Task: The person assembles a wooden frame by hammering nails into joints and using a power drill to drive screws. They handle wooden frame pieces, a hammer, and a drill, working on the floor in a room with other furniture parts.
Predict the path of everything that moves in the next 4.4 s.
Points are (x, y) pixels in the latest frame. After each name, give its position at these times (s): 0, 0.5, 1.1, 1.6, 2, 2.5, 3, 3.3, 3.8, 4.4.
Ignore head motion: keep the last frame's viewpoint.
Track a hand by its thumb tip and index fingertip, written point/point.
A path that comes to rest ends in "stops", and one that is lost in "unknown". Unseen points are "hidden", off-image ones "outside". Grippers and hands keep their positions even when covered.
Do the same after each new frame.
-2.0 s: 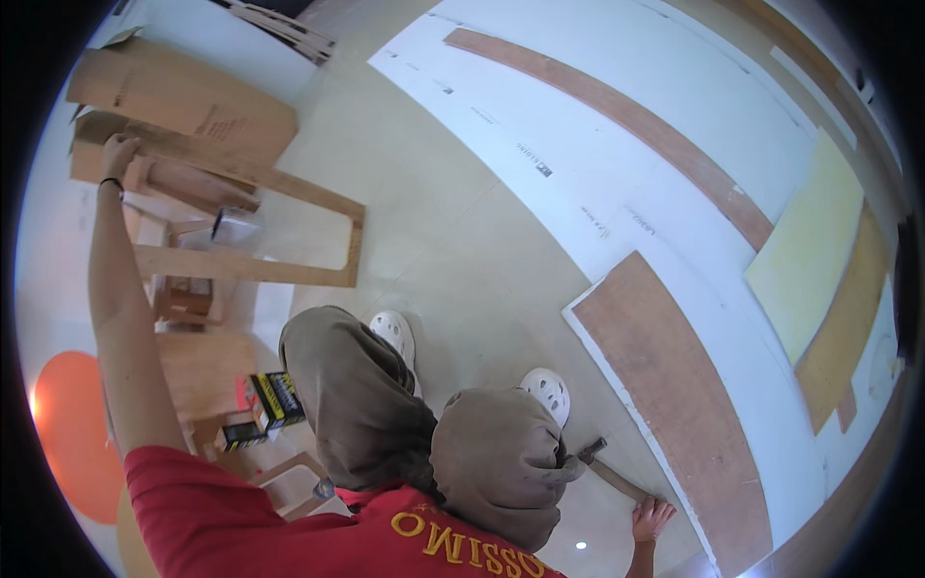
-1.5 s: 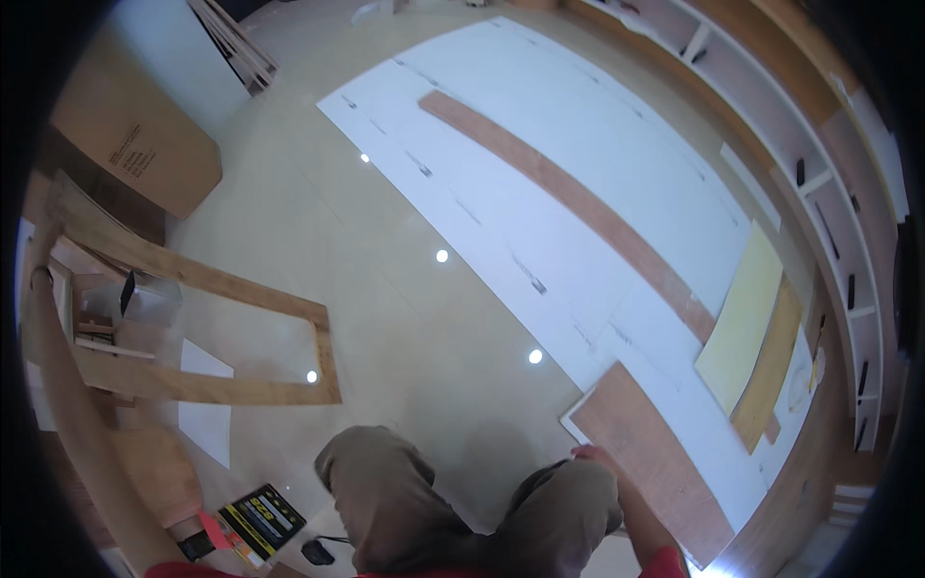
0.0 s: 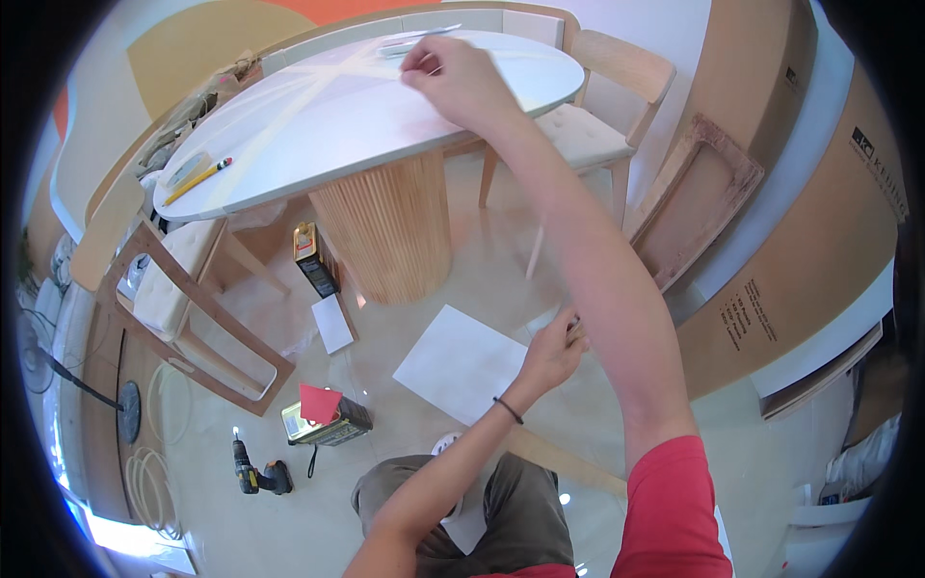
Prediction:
plywood frame with rounded cutout: (585, 419) (571, 433) (620, 444) (773, 396) (750, 340) (757, 329) stops
small dark nail: (409, 71) (358, 106) stops
plywood cutout frame with dark grain: (691, 202) (691, 202) (691, 202) (691, 202) (691, 202) (691, 202) (691, 202) (685, 212) (697, 206) (765, 266)
left hand: (588, 341)/(584, 316) (581, 367)/(581, 345) (632, 354)/(628, 334) (759, 344)/(748, 333) (666, 439)/(656, 417) (654, 446)/(655, 418) (660, 412)/(662, 382) (664, 411)/(667, 385) (661, 422)/(664, 396) (664, 402)/(668, 369)
right hand: (407, 78)/(411, 73) (359, 111)/(371, 85) (592, 532)/(630, 500) (800, 436)/(811, 425) (800, 348)/(807, 342) (796, 369)/(798, 376) (707, 213)/(736, 223) (707, 217)/(730, 223) (721, 213)/(739, 221) (778, 245)/(781, 247)

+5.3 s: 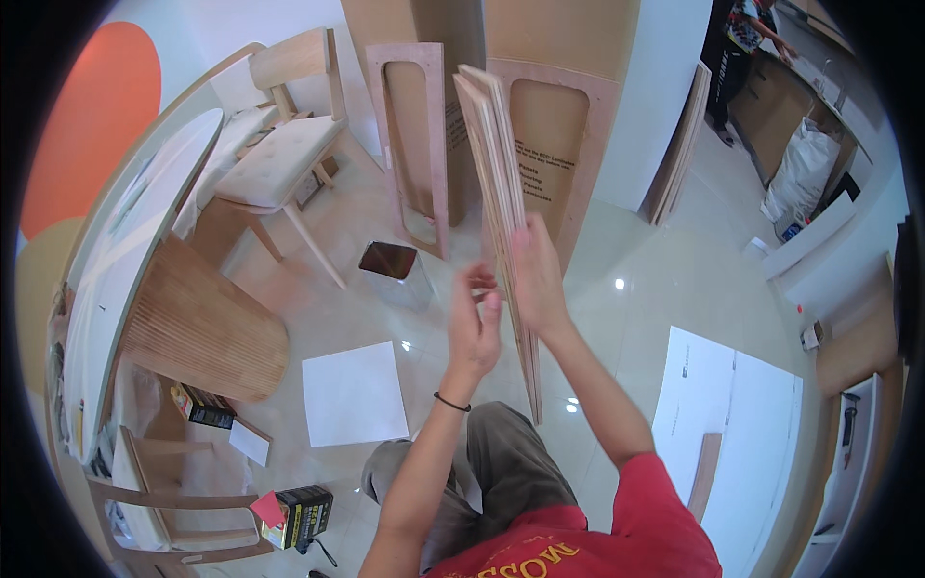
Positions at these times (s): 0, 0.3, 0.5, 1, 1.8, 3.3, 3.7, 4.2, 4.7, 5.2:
plywood cutout frame with handwriting: (491, 231) (464, 248) (471, 264) (455, 299) (366, 337) (217, 532) stops
plywood cutout frame with dark grain: (510, 231) (485, 247) (505, 255) (507, 263) (646, 213) (439, 292) (485, 315) (517, 401) (468, 545) outside
left hand: (495, 295)/(485, 264) (504, 295)/(499, 259) (496, 321)/(496, 283) (463, 351)/(469, 304) (271, 398)/(316, 338) (461, 343)/(404, 311) outside outside/(372, 576) outside/(366, 575) (368, 572)/(356, 571)
right hand: (514, 227)/(508, 232) (513, 331)/(506, 306) (531, 342)/(515, 315) (538, 352)/(516, 326) (678, 255)/(661, 243) (497, 403)/(484, 358) (504, 336)/(495, 292) (603, 373)/(590, 332) outside unknown

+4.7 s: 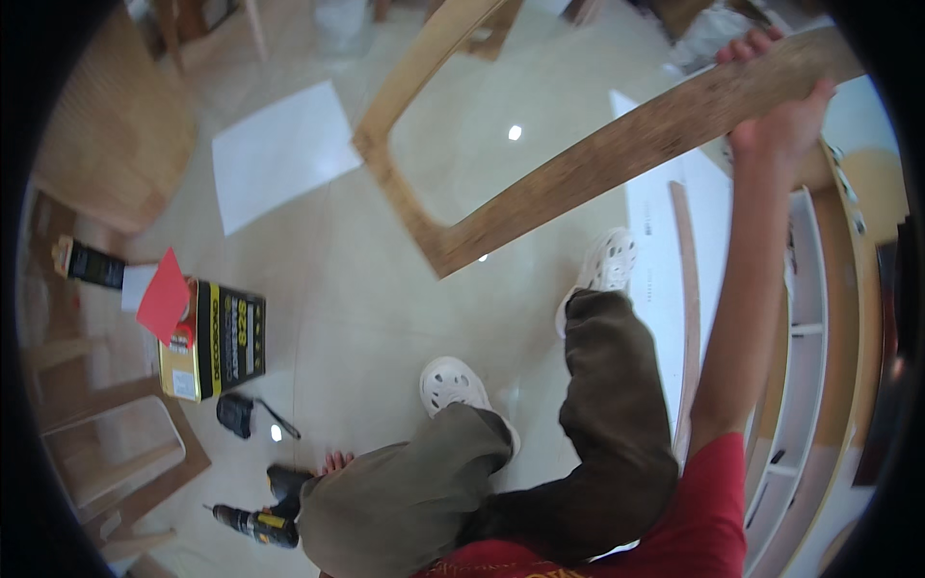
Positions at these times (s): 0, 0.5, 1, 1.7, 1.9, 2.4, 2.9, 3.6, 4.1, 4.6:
claw hammer with wooden handle: (523, 567) (523, 567) (523, 567) (523, 567) (523, 567) (523, 567) (578, 526) (722, 467) (669, 435) (708, 526)
plywood cutout frame with dark grain: (578, 87) (826, 326) (822, 445) (819, 387) (743, 321) (605, 205) (620, 248) (708, 319) (769, 416) (683, 464)
left hand: (347, 476)/(339, 458) (348, 406)/(329, 408) (785, 507)/(835, 483) (858, 381)/(865, 293) (810, 262)/(794, 236) (678, 118)/(652, 113) (739, 154)/(718, 134) (771, 403)/(772, 308) (884, 363)/(839, 352) (845, 398)/(807, 381)
right hand: (825, 85)/(764, 33) (850, 430)/(863, 391) (861, 419)/(854, 397) (656, 480)/(669, 463) (576, 531)/(589, 530) (498, 567)/(518, 562) (568, 511)/(572, 508) (655, 437)/(666, 419) (621, 398)/(623, 392) (695, 491)/(669, 470)

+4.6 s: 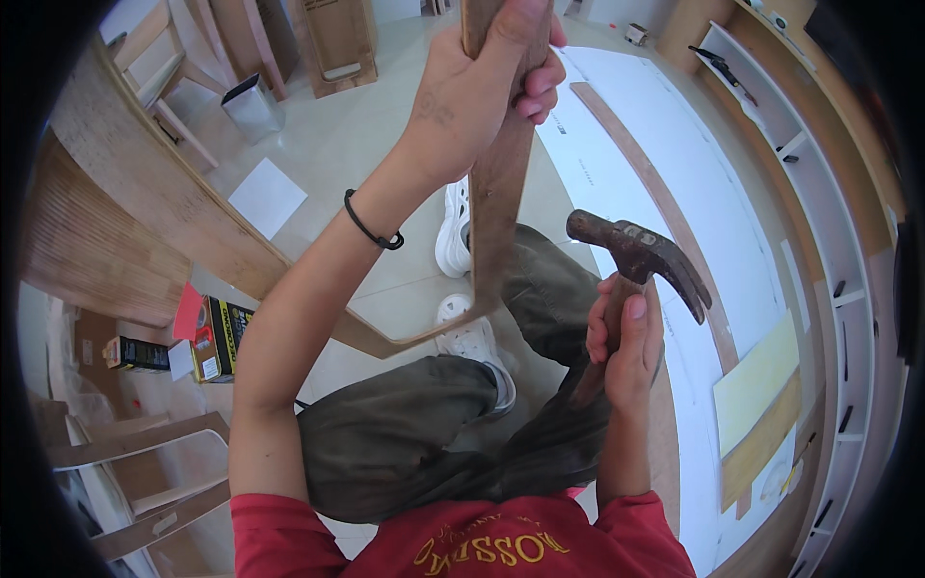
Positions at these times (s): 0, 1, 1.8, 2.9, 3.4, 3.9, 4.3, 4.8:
claw hammer with wooden handle: (626, 292) (562, 240) (504, 191) (558, 260) (592, 318) (602, 354) (596, 362) (526, 257)
plywood cutout frame with dark grain: (332, 152) (296, 146) (305, 176) (262, 150) (259, 155) (280, 149) (287, 151) (299, 168)
left hand: outside/(558, 41) (410, 60)/(469, 98) (394, 59)/(467, 99) outside/(347, 2) outside/(389, 18) outside/(409, 18) outside/(417, 23) outside/(416, 26)
right hand: (638, 289)/(599, 285) (552, 237)/(535, 238) (476, 200)/(487, 193) (518, 284)/(518, 237) (544, 341)/(546, 283) (566, 364)/(549, 307) (532, 357)/(527, 328) (487, 297)/(495, 280)

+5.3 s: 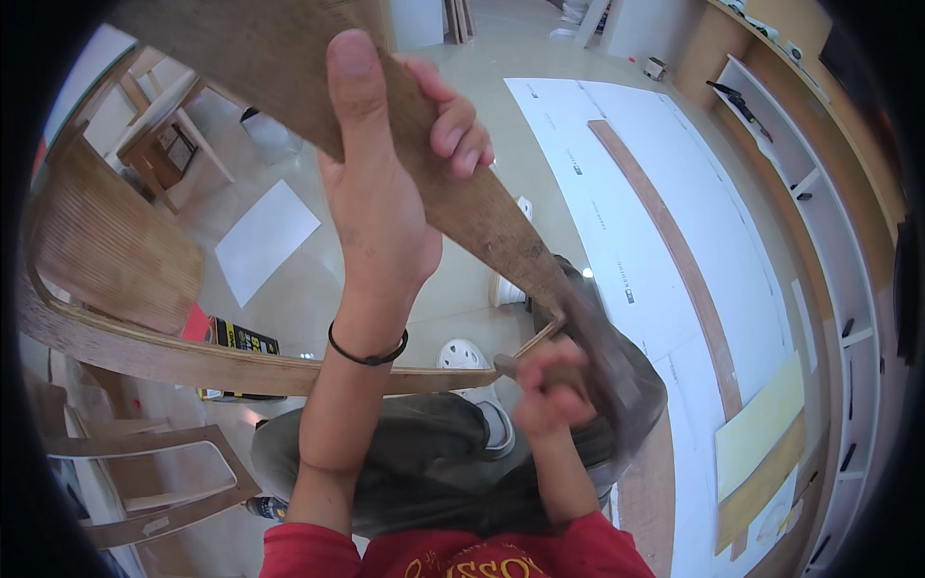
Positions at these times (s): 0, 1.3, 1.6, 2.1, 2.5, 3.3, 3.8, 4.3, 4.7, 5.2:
claw hammer with wooden handle: (585, 376) (480, 394) (453, 401) (359, 376) (320, 370) (321, 373) (574, 461) (416, 440) (428, 396) (359, 364)
plywood cutout frame with dark grain: (296, 238) (421, 223) (426, 253) (244, 347) (260, 328) (251, 345) (322, 85) (137, 351) (158, 372) (109, 416)
left hand: (322, 44)/(441, 94) (172, 46)/outside unknown
right hand: (526, 384)/(519, 364) (433, 427)/(456, 393) (384, 443)/(419, 407) (349, 350)/(329, 362) (308, 338)/(294, 375) (288, 374)/(283, 350) (532, 435)/(551, 395) (380, 465)/(375, 421) (420, 396)/(396, 407) (373, 340)/(352, 359)

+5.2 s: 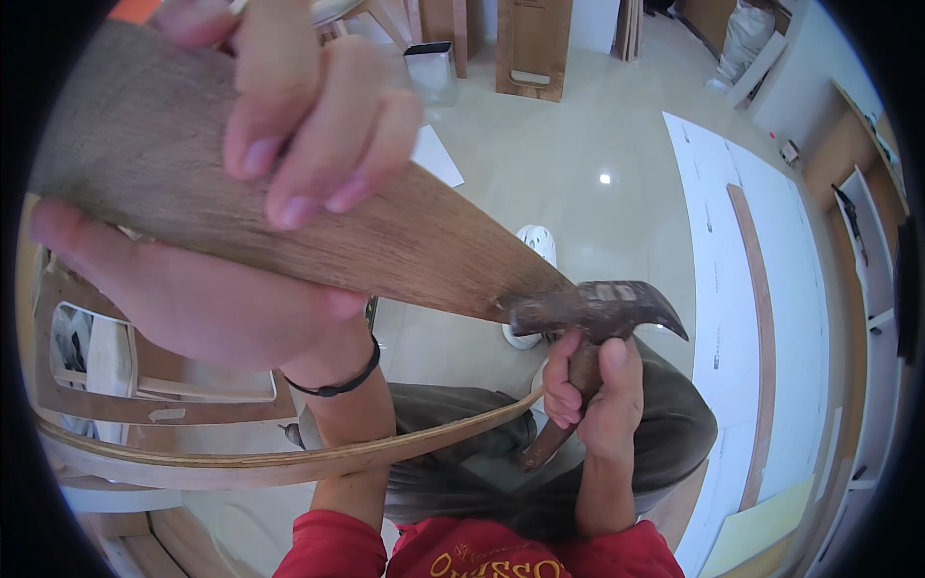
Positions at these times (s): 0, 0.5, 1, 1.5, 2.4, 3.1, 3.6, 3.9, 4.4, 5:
claw hammer with wooden handle: (585, 350) (598, 425) (590, 429) (622, 499) (649, 498) (653, 471) (706, 526) (629, 413) (605, 383) (635, 369)
plywood cutout frame with dark grain: (282, 340) (238, 346) (234, 346) (261, 368) (303, 429) (327, 378) (348, 381) (385, 346) (369, 346) (350, 347)
left hand: (47, 210)/(204, 42) (44, 239)/outside (37, 247)/outside (43, 267)/outside unknown
right hand: (624, 334)/(568, 341) (573, 442)/(565, 373) (519, 442)/(534, 417) (608, 542)/(598, 466) (625, 540)/(611, 453) (606, 507)/(635, 398) (656, 572)/(670, 462) (584, 453)/(590, 378) (563, 421)/(565, 354) (592, 466)/(585, 374)

